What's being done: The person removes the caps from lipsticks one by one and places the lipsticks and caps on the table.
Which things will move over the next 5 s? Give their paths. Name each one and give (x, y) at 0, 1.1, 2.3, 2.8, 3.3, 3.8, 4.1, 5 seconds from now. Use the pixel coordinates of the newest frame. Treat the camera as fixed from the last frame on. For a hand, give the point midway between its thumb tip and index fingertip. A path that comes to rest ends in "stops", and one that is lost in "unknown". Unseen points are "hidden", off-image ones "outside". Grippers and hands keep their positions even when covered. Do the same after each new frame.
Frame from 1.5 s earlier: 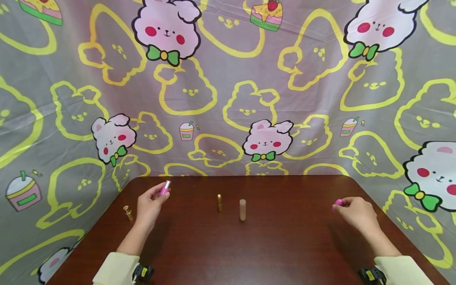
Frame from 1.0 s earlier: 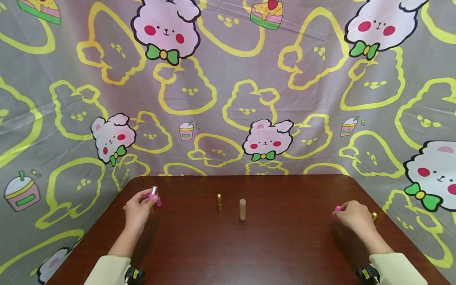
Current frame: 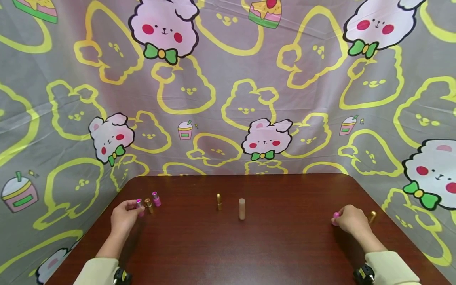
right hand: (337, 222) (337, 225) (335, 219) (305, 205) (270, 202) (247, 206) (241, 206) (240, 210)

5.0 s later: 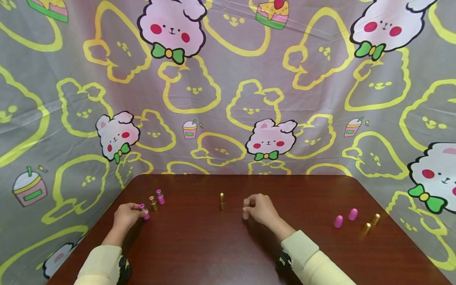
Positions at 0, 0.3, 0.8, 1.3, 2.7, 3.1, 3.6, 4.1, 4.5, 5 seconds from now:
beige lipstick: (245, 213) (246, 213) (249, 212) (252, 206) (250, 183) (250, 179) (247, 173) (246, 171) stops
beige lipstick cap: (247, 203) (247, 203) (251, 202) (257, 196) (264, 179) (264, 176) (260, 172) (261, 170) (258, 169) (257, 170)
left hand: (141, 213) (141, 212) (142, 212) (139, 204) (190, 182) (205, 180) (220, 175) (233, 172) (241, 172) (243, 171)
right hand: (244, 210) (245, 209) (248, 209) (252, 202) (260, 180) (263, 177) (260, 170) stops

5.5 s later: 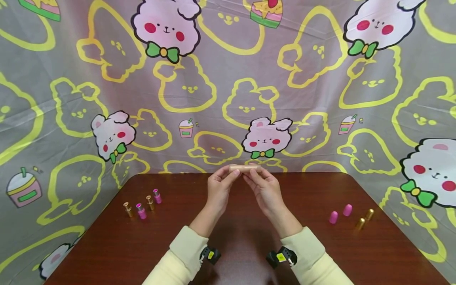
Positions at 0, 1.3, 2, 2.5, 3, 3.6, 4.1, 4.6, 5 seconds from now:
beige lipstick: (238, 168) (235, 169) (217, 171) (208, 171) (195, 173) (186, 176) (182, 180) (179, 183) (179, 186)
beige lipstick cap: (252, 168) (257, 169) (273, 169) (284, 172) (293, 176) (299, 184) (308, 188) (308, 191) (307, 194)
left hand: (238, 168) (231, 171) (211, 173) (202, 170) (192, 172) (186, 179) (183, 181) (180, 183) (181, 187)
right hand: (250, 167) (257, 168) (273, 168) (284, 171) (293, 175) (298, 184) (305, 193) (309, 197) (309, 199)

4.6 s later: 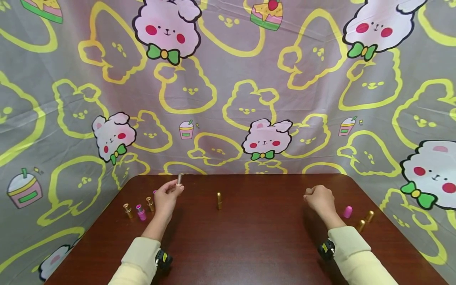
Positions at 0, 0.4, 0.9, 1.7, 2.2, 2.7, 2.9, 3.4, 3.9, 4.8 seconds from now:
beige lipstick: (179, 184) (179, 187) (179, 190) (185, 192) stops
beige lipstick cap: (308, 192) (307, 195) (307, 198) (307, 200) stops
left hand: (180, 184) (181, 188) (180, 192) (184, 194) stops
right hand: (309, 199) (309, 201) (309, 203) (310, 204) (308, 204) (300, 192) (289, 186) (257, 188) (231, 194) (217, 198)

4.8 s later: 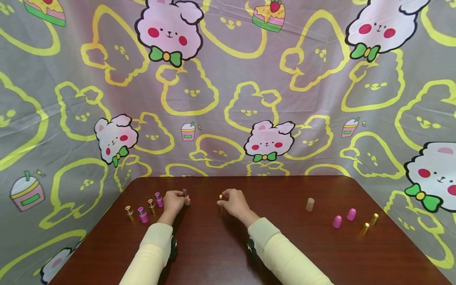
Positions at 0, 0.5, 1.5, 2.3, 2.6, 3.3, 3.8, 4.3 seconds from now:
slim gold lipstick: (221, 206) (222, 206) (232, 192) (245, 175) (246, 170) (249, 163) (246, 163) (244, 164)
gold lipstick cap: (221, 197) (222, 197) (236, 184) (255, 171) (258, 166) (261, 162) (258, 162) (257, 163)
left hand: (187, 198) (187, 198) (185, 196) (185, 181) (192, 175) (213, 167) (232, 166) (241, 166)
right hand: (219, 200) (220, 200) (234, 187) (253, 171) (256, 168) (261, 163) (258, 163) (256, 164)

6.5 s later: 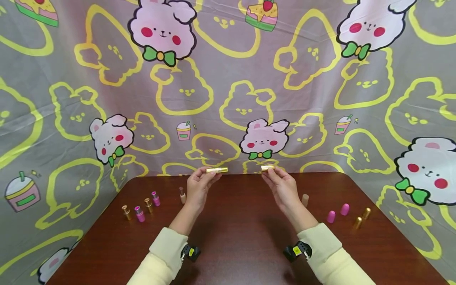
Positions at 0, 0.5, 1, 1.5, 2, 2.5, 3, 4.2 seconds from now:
slim gold lipstick: (217, 170) (214, 174) (216, 182) (219, 187) (224, 193) (228, 196) (230, 201) (234, 210)
gold lipstick cap: (267, 168) (276, 169) (281, 178) (277, 188) (274, 194) (273, 199) (271, 205) (271, 216)
left hand: (213, 171) (212, 174) (215, 181) (219, 188) (224, 193) (229, 196) (230, 203) (235, 213)
right hand: (268, 168) (275, 169) (281, 178) (279, 189) (274, 195) (272, 202) (270, 208) (270, 220)

